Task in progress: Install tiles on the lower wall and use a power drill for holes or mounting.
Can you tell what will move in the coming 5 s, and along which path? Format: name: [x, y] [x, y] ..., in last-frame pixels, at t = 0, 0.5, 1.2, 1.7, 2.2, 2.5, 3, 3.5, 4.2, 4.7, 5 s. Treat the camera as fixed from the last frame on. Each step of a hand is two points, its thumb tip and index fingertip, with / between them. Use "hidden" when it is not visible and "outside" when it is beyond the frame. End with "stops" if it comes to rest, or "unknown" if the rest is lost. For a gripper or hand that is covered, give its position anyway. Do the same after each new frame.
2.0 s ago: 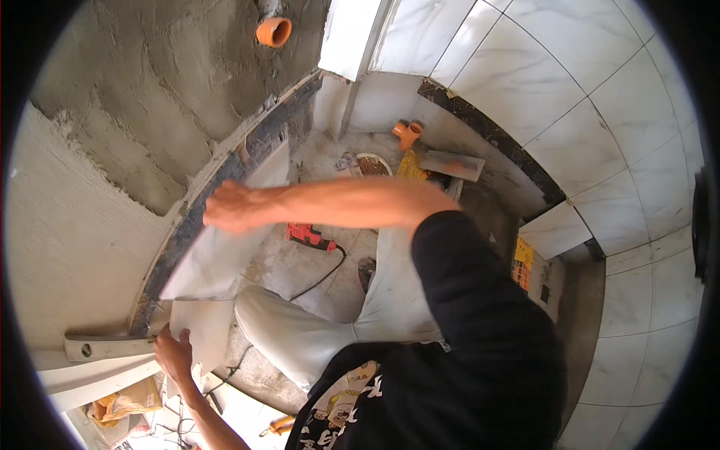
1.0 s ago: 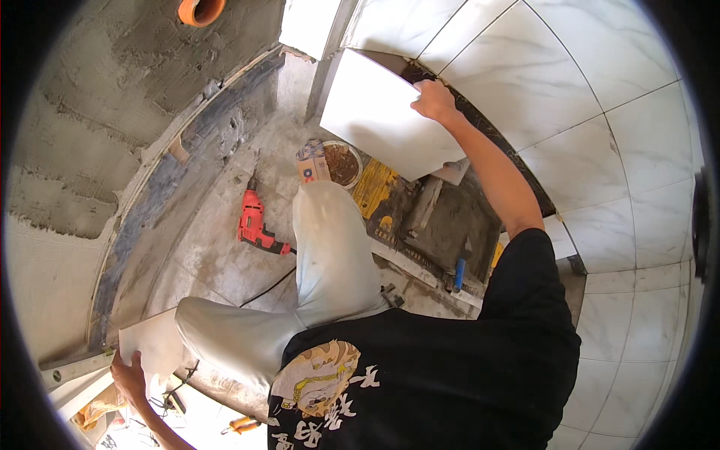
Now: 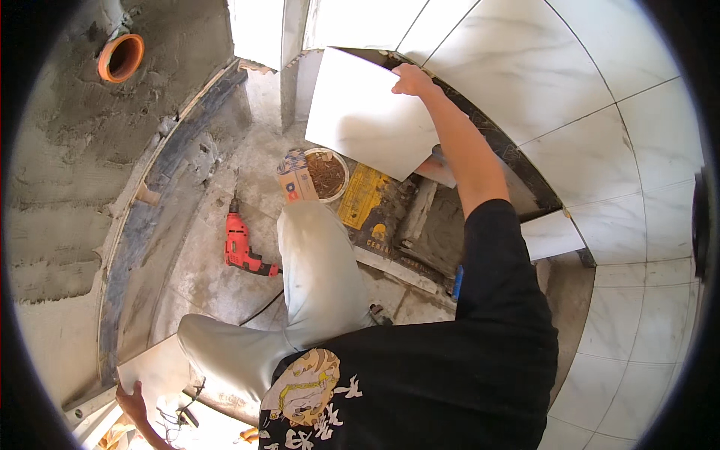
white tile with a notch: [156, 375] [155, 376] [149, 363] [139, 308] [133, 311] [126, 308] [132, 303] [125, 304] [120, 296] stops
red corded power drill: [238, 244] [238, 244] [240, 240] [245, 233] [244, 229] [239, 234] [208, 303] [203, 318] [208, 310] [201, 282] [220, 273]
left hand: [135, 384]/[124, 378] [131, 381]/[115, 377] [129, 364]/[116, 356] [120, 304]/[109, 294] [115, 313]/[102, 302] [112, 315]/[102, 306] [114, 309]/[106, 297] [107, 307]/[99, 297] [123, 312]/[110, 301] [201, 266]/[202, 264] [223, 255]/[222, 250]
right hand: [395, 90]/[395, 77] [415, 100]/[417, 88] [246, 267]/[250, 241] [253, 259]/[251, 239] [231, 249]/[256, 228] [228, 245]/[241, 245] [211, 315]/[204, 299] [213, 337]/[200, 315] [210, 332]/[203, 303] [211, 324]/[213, 292] [223, 312]/[227, 298]

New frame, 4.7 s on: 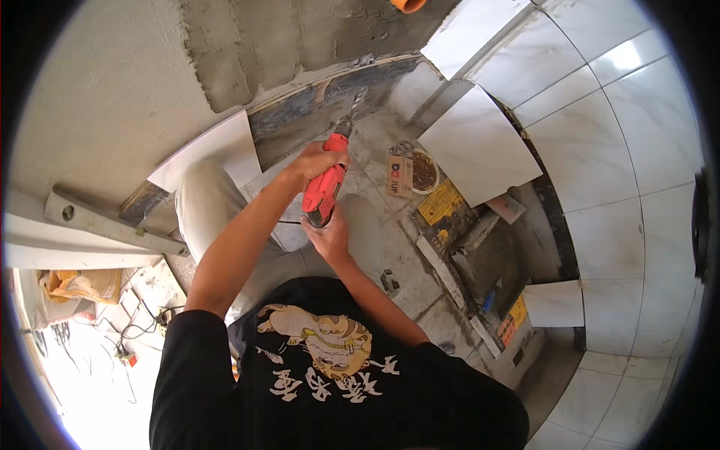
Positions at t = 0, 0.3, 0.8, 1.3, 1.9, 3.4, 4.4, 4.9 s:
red corded power drill: [325, 180] [339, 184] [385, 178] [398, 197] [380, 192] [335, 221] [310, 210] [302, 233]
left hand: [349, 161]/[343, 164] [362, 168]/[356, 167] [385, 158]/[377, 157] [155, 306]/[153, 303] [203, 159]/[201, 144] [207, 142]/[211, 131] [205, 141]/[208, 127] [285, 181]/[282, 178]
right hand: [300, 223]/[324, 196] [315, 220]/[328, 210] [355, 208]/[380, 192] [403, 210]/[395, 198] [372, 239]/[371, 207] [330, 267]/[335, 251] [316, 251]/[317, 226] [327, 261]/[323, 227]

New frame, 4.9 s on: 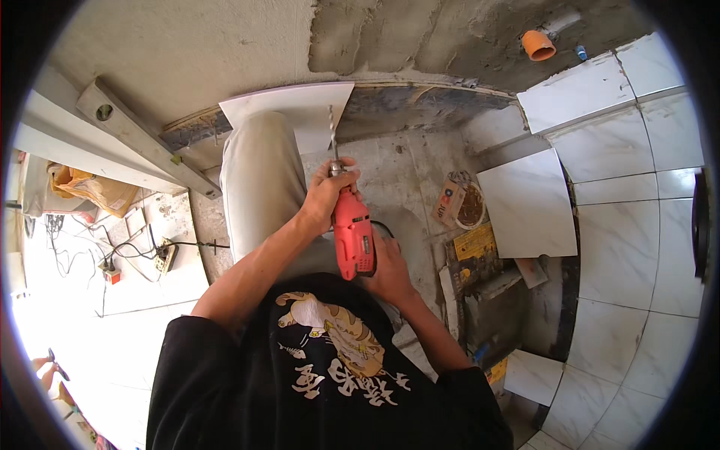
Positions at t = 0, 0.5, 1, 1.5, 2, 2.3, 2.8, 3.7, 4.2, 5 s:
red corded power drill: [351, 227] [351, 252] [348, 250] [351, 239] [344, 226] stops
left hand: [357, 170]/[352, 165] [287, 99]/[285, 80] [282, 92]/[281, 83] [282, 97]/[283, 84] [351, 187]/[341, 178] [344, 190]/[336, 181] [343, 195]/[337, 185] [343, 185]/[338, 184] stops
right hand: [361, 263]/[372, 229] [367, 286]/[375, 250] [368, 286]/[374, 248] [366, 274]/[375, 236] [359, 257]/[366, 221] [349, 256]/[360, 219] [337, 256]/[358, 221] [337, 255]/[358, 219] [334, 256]/[357, 225] [340, 254]/[359, 223]

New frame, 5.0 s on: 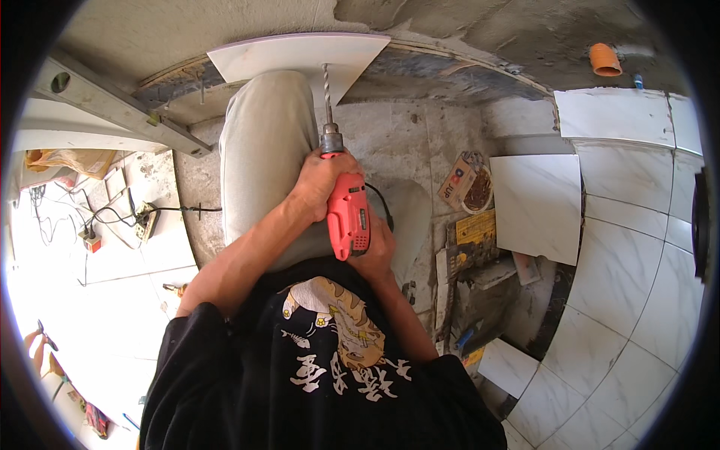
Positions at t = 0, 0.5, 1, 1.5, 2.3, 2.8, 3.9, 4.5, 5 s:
red corded power drill: [345, 206] [346, 212] [359, 212] [417, 209] [449, 218] [446, 216] [444, 215] [451, 226] [421, 223]
left hand: [355, 162]/[352, 162] [357, 170]/[357, 171] [370, 166]/[370, 176] [406, 177]/[407, 173] [148, 213]/[140, 215] [151, 206]/[146, 210] [88, 251]/[76, 250] [107, 224]/[107, 219] [416, 208]/[411, 184]
right hand: [340, 236]/[366, 204] [340, 240]/[365, 211] [352, 246]/[374, 218] [405, 258]/[409, 240] [445, 243]/[441, 222] [443, 240]/[439, 220] [410, 242]/[431, 230] [437, 250]/[440, 232] [411, 269]/[432, 234]

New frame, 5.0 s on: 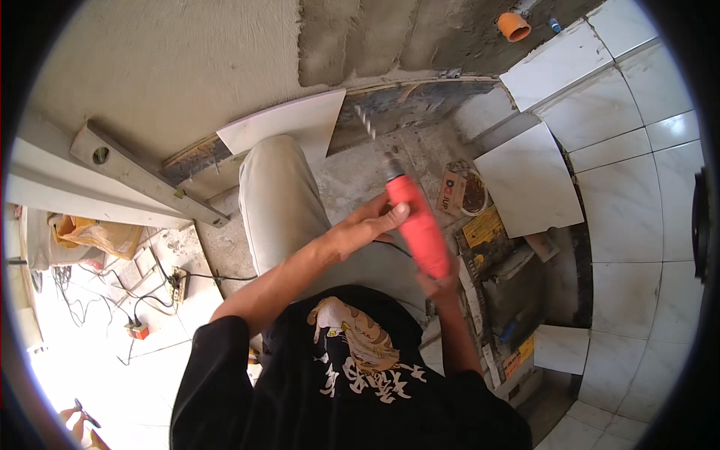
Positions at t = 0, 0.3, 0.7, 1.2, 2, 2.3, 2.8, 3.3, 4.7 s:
red corded power drill: [419, 225] [368, 237] [355, 236] [373, 222] [457, 194] [491, 195] [526, 222] [520, 221] [533, 222]
left hand: [406, 209]/[400, 196] [372, 212]/[373, 208] [355, 205]/[357, 206] [392, 205]/[369, 198] [484, 179]/[474, 169] [514, 175]/[493, 166] [416, 218]/[410, 217] [412, 222]/[412, 208] [150, 344]/[154, 348]
right hand: [425, 269]/[434, 234] [381, 264]/[391, 233] [367, 264]/[375, 231] [357, 256]/[368, 237] [426, 231]/[445, 209] [454, 234]/[469, 203] [494, 254]/[506, 225] [494, 254]/[504, 223] [535, 219]/[539, 209]

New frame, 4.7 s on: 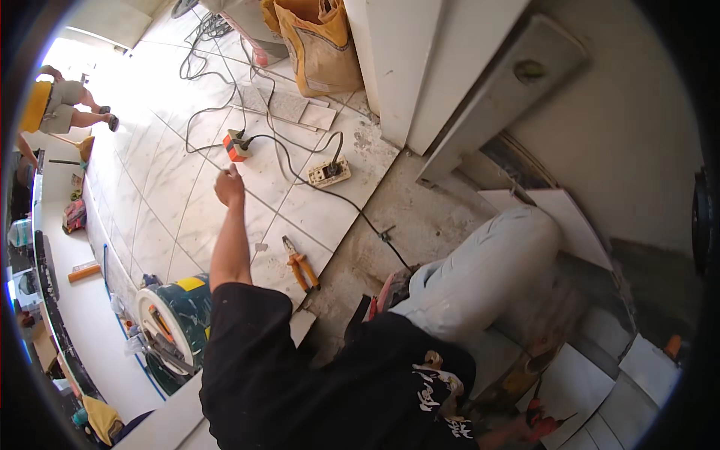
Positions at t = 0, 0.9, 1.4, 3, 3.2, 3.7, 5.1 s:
red corded power drill: [542, 423] [560, 415] [553, 399] hidden hidden hidden [570, 315]
orange and white power socket block: [235, 146] [229, 155] hidden [243, 136] [242, 142] [244, 139] [237, 127]
left hand: [232, 168]/[231, 172] [226, 157]/[221, 155] [232, 152]/[221, 154] [266, 143]/[229, 143] [267, 143]/[236, 136] [266, 146]/[243, 133] [239, 152]/[239, 154]
right hand: [546, 424]/[553, 421] [562, 406]/[572, 403] [558, 396]/[563, 392] [524, 262]/[532, 261] [379, 176]/[389, 177] [267, 132]/[267, 129] [531, 305]/[531, 299]

